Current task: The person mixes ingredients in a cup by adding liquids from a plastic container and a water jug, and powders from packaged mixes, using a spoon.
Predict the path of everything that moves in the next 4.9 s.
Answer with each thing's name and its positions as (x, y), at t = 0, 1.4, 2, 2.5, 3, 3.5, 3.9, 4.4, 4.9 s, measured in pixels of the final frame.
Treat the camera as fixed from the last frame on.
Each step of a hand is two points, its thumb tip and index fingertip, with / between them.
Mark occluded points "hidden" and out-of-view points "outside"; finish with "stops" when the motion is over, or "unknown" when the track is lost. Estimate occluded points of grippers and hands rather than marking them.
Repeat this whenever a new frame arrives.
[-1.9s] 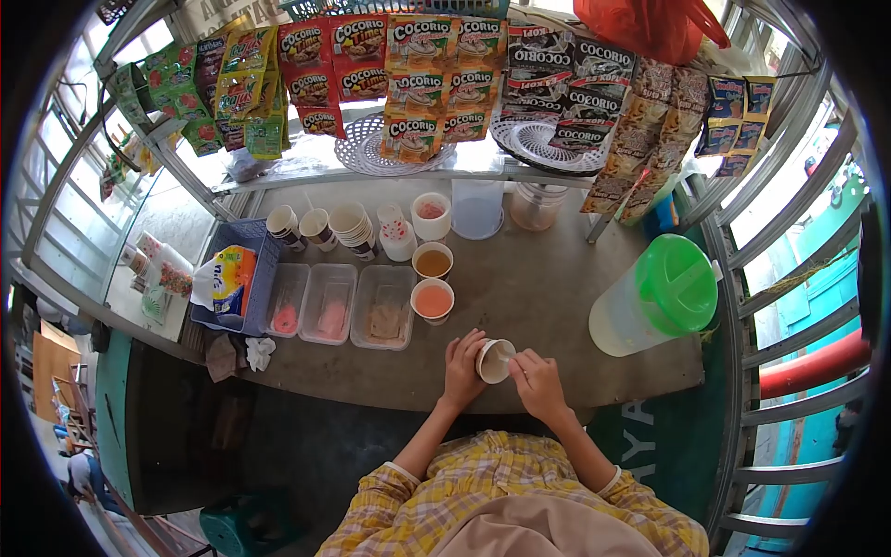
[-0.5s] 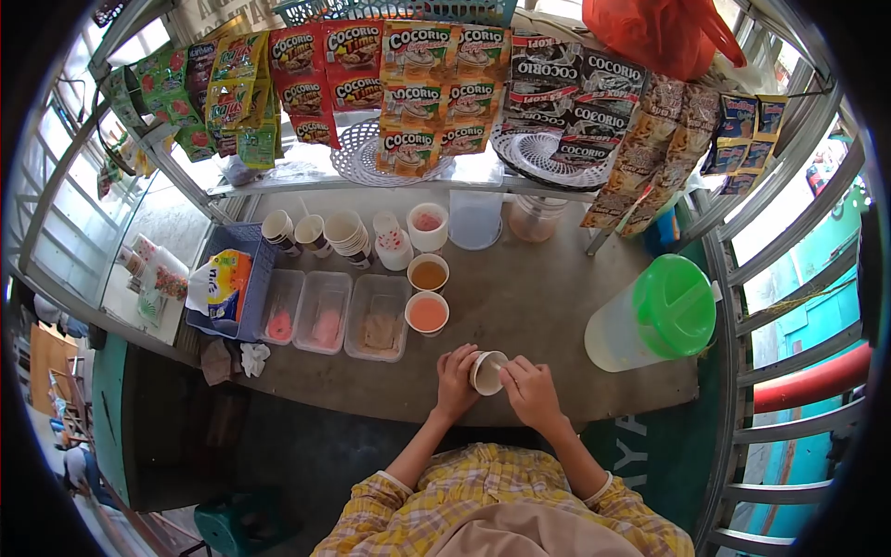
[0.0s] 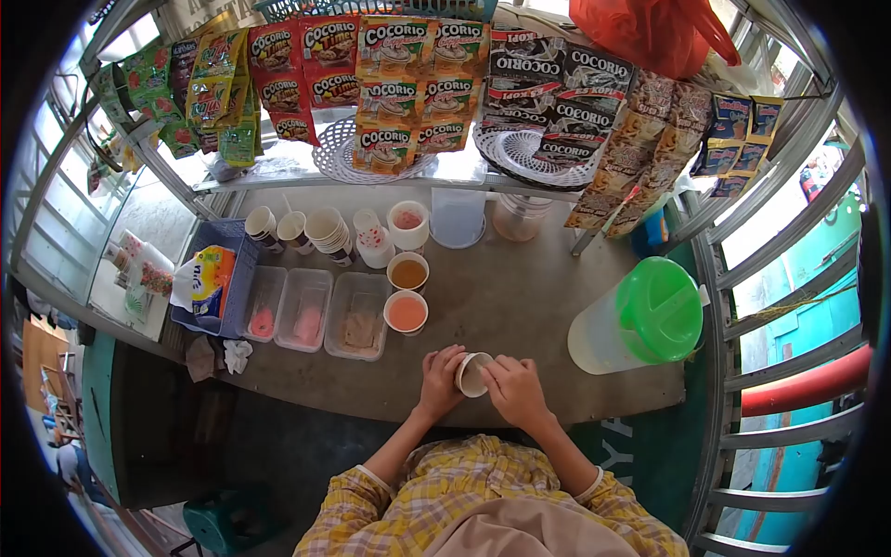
small plastic spoon: (480, 368) (479, 373) (475, 387) (469, 388) (463, 381) (464, 379) (467, 377) (468, 379) (469, 388)
right hand: (483, 378)/(486, 379) (484, 386)/(484, 388) (480, 390)/(480, 393) (473, 400)/(476, 402) (471, 389)/(474, 391) (470, 386)/(474, 387) (473, 382)/(476, 383) (474, 387)/(477, 388) (476, 398)/(477, 400)

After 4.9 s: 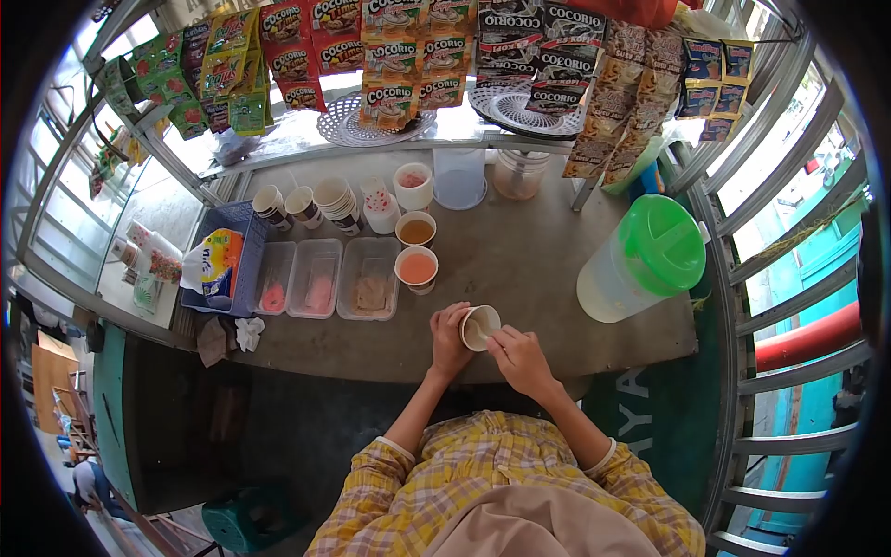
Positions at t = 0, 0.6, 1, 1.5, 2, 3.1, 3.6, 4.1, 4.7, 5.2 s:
right hand: (492, 340)/(493, 344) (490, 345)/(492, 349) (491, 339)/(494, 343) (494, 330)/(494, 327) (491, 320)/(491, 321) (498, 318)/(497, 321) (497, 328)/(497, 331) (494, 333)/(495, 333) (496, 328)/(496, 327) (495, 318)/(495, 319)

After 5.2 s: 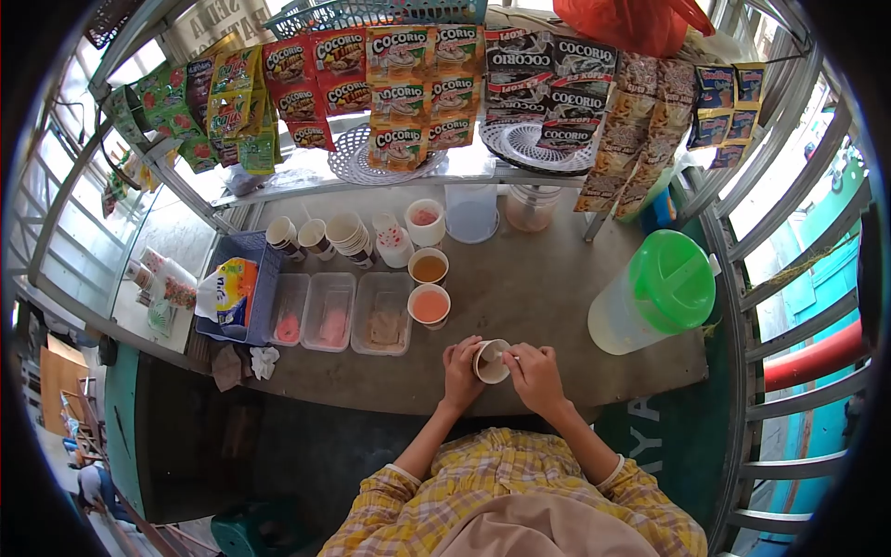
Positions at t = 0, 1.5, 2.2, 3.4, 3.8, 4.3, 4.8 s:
small plastic spoon: (500, 355) (501, 358) (502, 364) (480, 351) (476, 357) (485, 349) (497, 356)

